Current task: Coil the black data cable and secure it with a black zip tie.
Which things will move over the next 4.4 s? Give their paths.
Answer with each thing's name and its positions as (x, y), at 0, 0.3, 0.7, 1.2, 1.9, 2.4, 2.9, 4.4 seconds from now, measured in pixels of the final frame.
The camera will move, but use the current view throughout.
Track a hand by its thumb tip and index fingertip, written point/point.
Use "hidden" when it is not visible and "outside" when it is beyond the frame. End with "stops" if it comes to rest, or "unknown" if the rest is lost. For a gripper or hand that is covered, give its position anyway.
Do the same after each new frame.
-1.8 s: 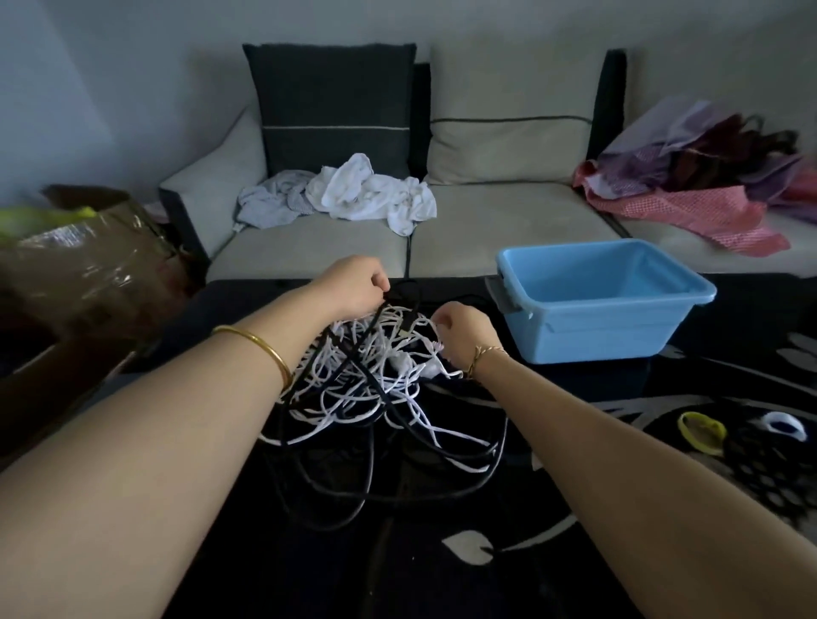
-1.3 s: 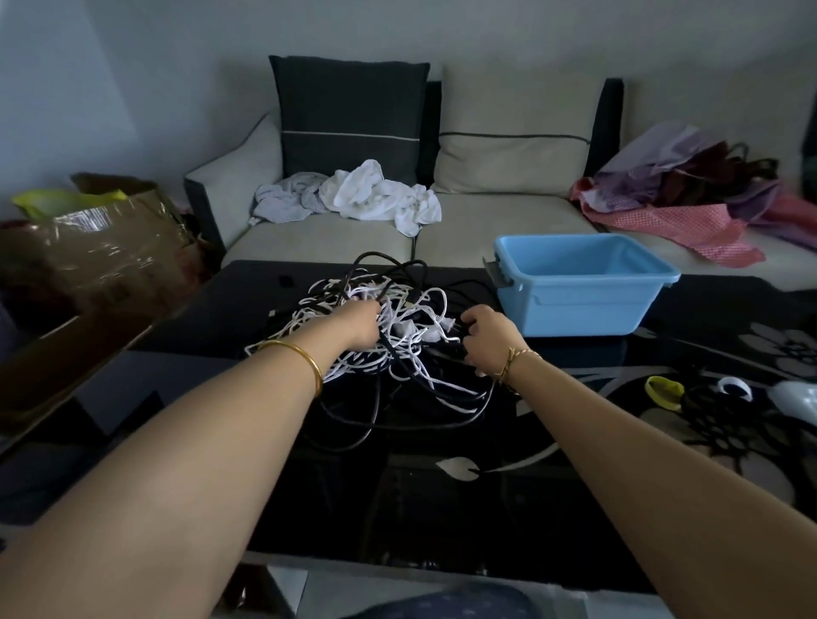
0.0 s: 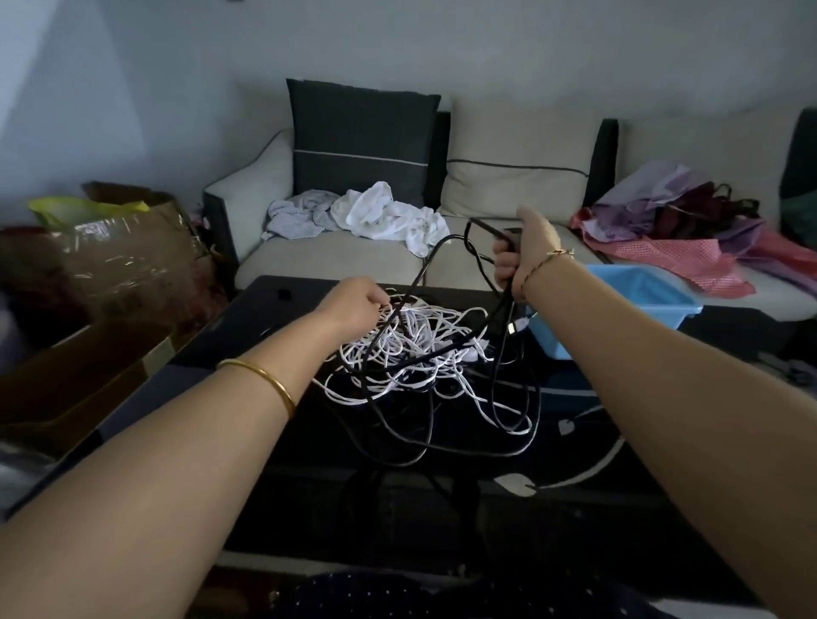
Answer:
black data cable: (472, 332) (497, 339) (501, 364) (597, 312) (514, 293) (487, 347) (505, 306) (483, 297)
left hand: (362, 310)/(387, 298) (414, 388)/(423, 372) (384, 319)/(370, 303) (515, 230)/(455, 193) (501, 256)/(509, 231) (465, 259)/(469, 239) (502, 286)/(515, 311) (457, 224)/(490, 232)
right hand: (510, 222)/(506, 235) (505, 268)/(508, 264) (532, 242)/(521, 243) (569, 170)/(551, 199) (530, 315)/(525, 328) (510, 370)/(495, 374) (537, 264)/(546, 254) (493, 364)/(481, 354)

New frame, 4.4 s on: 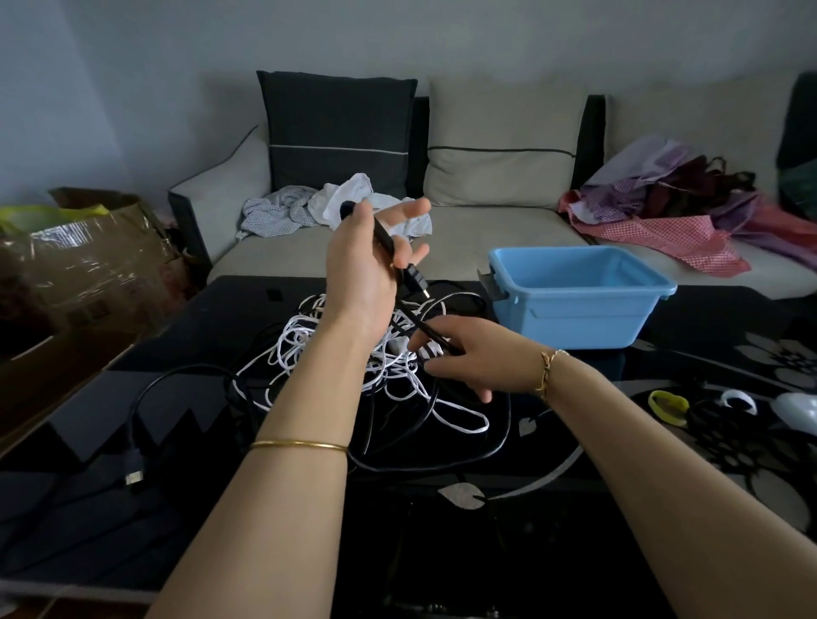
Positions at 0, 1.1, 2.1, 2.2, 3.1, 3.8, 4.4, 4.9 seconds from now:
black data cable: (408, 287) (442, 298) (374, 286) (375, 288) (446, 300) (408, 268) (383, 290) (423, 308)
left hand: (370, 205)/(409, 212) (461, 257)/(487, 314) (316, 217)/(352, 214) (319, 210)/(359, 212) (452, 282)/(455, 328) (367, 209)/(429, 214) (376, 222)/(403, 250) (429, 284)/(416, 317)
right hand: (426, 363)/(414, 352) (492, 257)/(481, 261) (405, 345)/(407, 343) (399, 370)/(412, 362) (463, 265)/(480, 263) (439, 337)/(450, 347) (415, 378)/(422, 380) (456, 300)/(450, 295)

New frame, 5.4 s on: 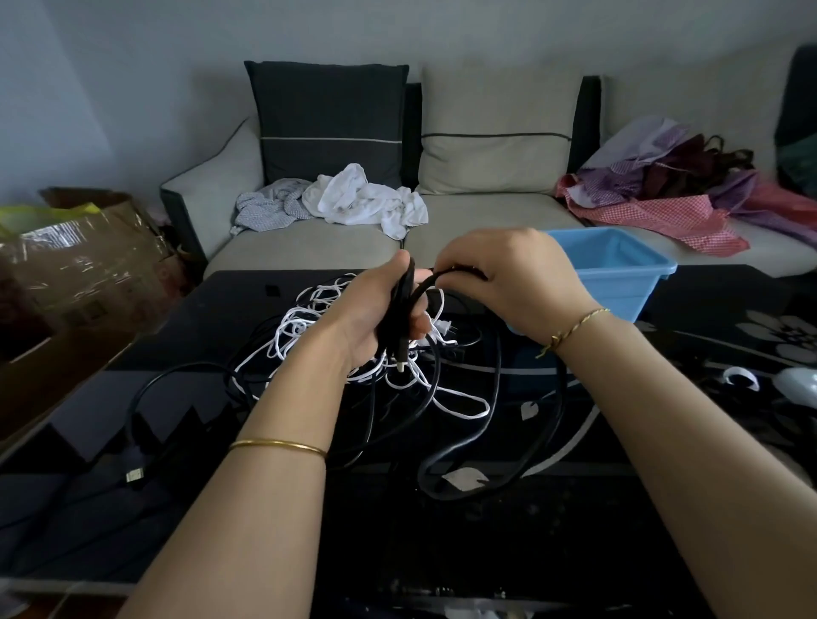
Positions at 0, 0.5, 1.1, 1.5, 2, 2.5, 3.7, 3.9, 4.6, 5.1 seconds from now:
black data cable: (406, 306) (439, 318) (437, 327) (414, 289) (376, 293) (343, 241) (418, 270) (374, 257) (337, 240) (415, 295)
left hand: (410, 250)/(443, 283) (466, 280)/(454, 311) (442, 283)/(431, 305) (388, 232)/(419, 244) (306, 220)/(359, 223) (376, 211)/(384, 235) (388, 210)/(425, 226) (327, 203)/(360, 204) (372, 219)/(372, 238) (442, 234)/(455, 304)
right hand: (437, 271)/(436, 269) (452, 259)/(473, 277) (455, 289)/(445, 261) (459, 324)/(445, 266) (395, 359)/(393, 356) (437, 340)/(435, 339) (463, 280)/(444, 263) (432, 314)/(424, 304) (417, 297)/(403, 288) (455, 233)/(458, 221)

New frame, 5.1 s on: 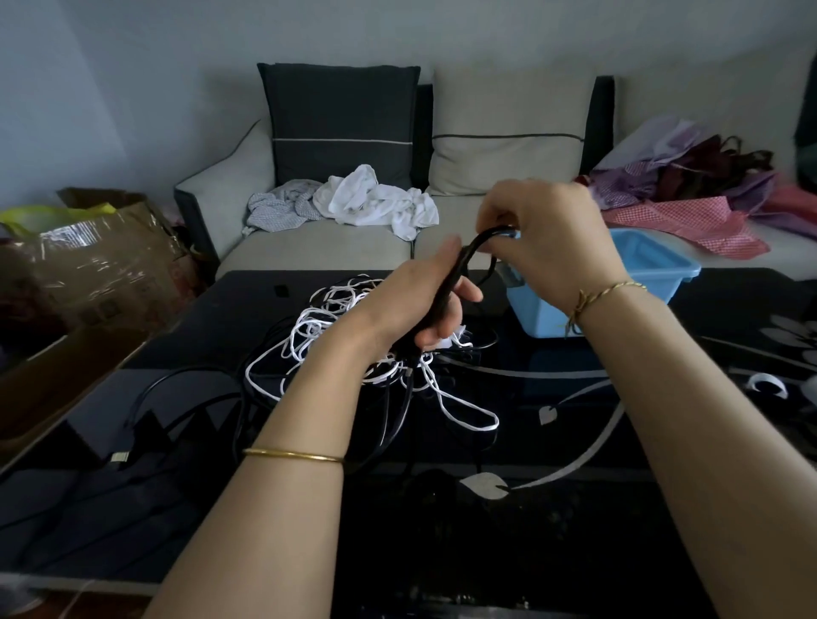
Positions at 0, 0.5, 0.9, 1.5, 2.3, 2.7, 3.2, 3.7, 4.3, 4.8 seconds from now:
black data cable: (437, 296) (417, 230) (416, 283) (408, 270) (350, 237) (426, 293) (436, 324) (449, 314) (399, 267) (348, 289)
left hand: (466, 235)/(477, 306) (388, 180)/(416, 205) (408, 233)/(421, 259) (382, 214)/(396, 230) (402, 222)/(393, 247) (459, 255)/(446, 313) (483, 290)/(477, 331) (452, 254)/(472, 301) (352, 209)/(390, 224) (298, 223)/(320, 236)
right hand: (478, 233)/(481, 222) (499, 301)/(483, 293) (472, 282)/(463, 287) (461, 273)/(437, 259) (443, 327)/(450, 342) (481, 273)/(490, 264) (509, 264)/(498, 262) (485, 295)/(484, 300) (474, 322)/(461, 309) (395, 383)/(399, 388)

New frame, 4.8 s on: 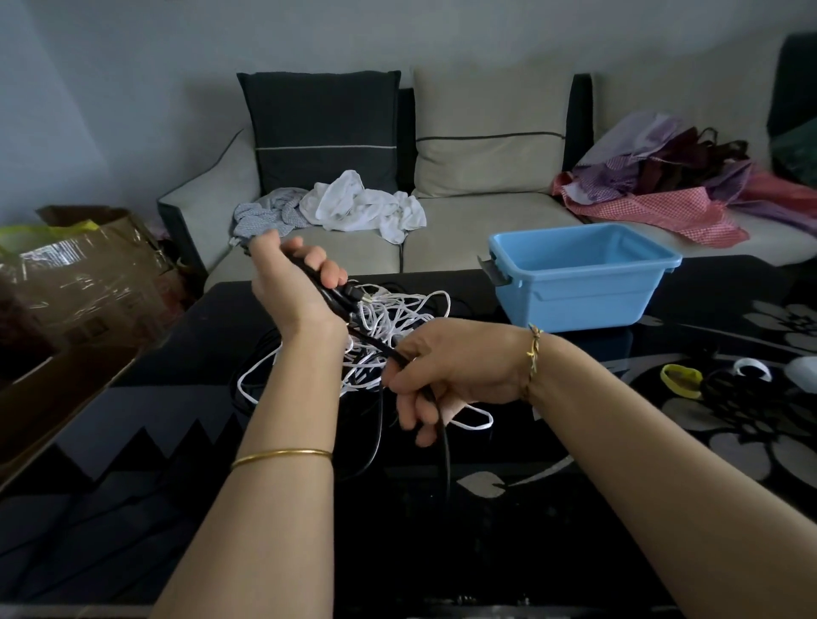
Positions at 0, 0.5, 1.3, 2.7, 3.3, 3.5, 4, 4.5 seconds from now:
black data cable: (334, 296) (342, 233) (395, 327) (369, 301) (379, 296) (407, 334) (438, 320) (447, 331)
left hand: (281, 233)/(304, 245) (391, 213)/(379, 233) (433, 274)/(413, 324) (350, 247)/(352, 259) (413, 261)/(406, 298) (441, 255)/(441, 318) (440, 278)/(452, 298) (445, 287)/(474, 314)
right hand: (386, 388)/(390, 393) (433, 365)/(445, 367) (438, 302)/(444, 284) (413, 358)/(425, 371) (426, 323)/(421, 314) (432, 292)/(440, 273) (461, 267)/(464, 256) (474, 285)/(454, 275)

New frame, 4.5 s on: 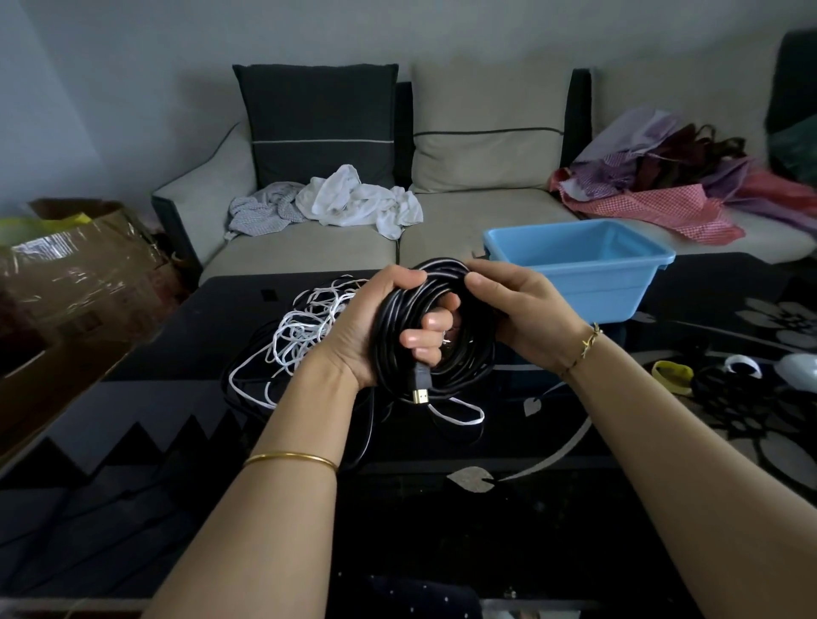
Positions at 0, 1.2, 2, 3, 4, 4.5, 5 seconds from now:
black data cable: (437, 325) (578, 368) (561, 351) (485, 343) (500, 343) (514, 344) (519, 348)
black cable tie: hidden hidden (686, 296) (516, 310) (538, 293) (529, 290) (523, 290)
left hand: (434, 281)/(463, 309) (582, 305)/(599, 307) (560, 290)/(572, 290) (490, 275)/(498, 291) (501, 276)/(513, 281) (521, 272)/(533, 291) (521, 270)/(532, 297)
right hand: (464, 279)/(444, 269) (606, 326)/(596, 333) (668, 315)/(676, 328) (509, 366)/(515, 360) (532, 292)/(538, 285) stops

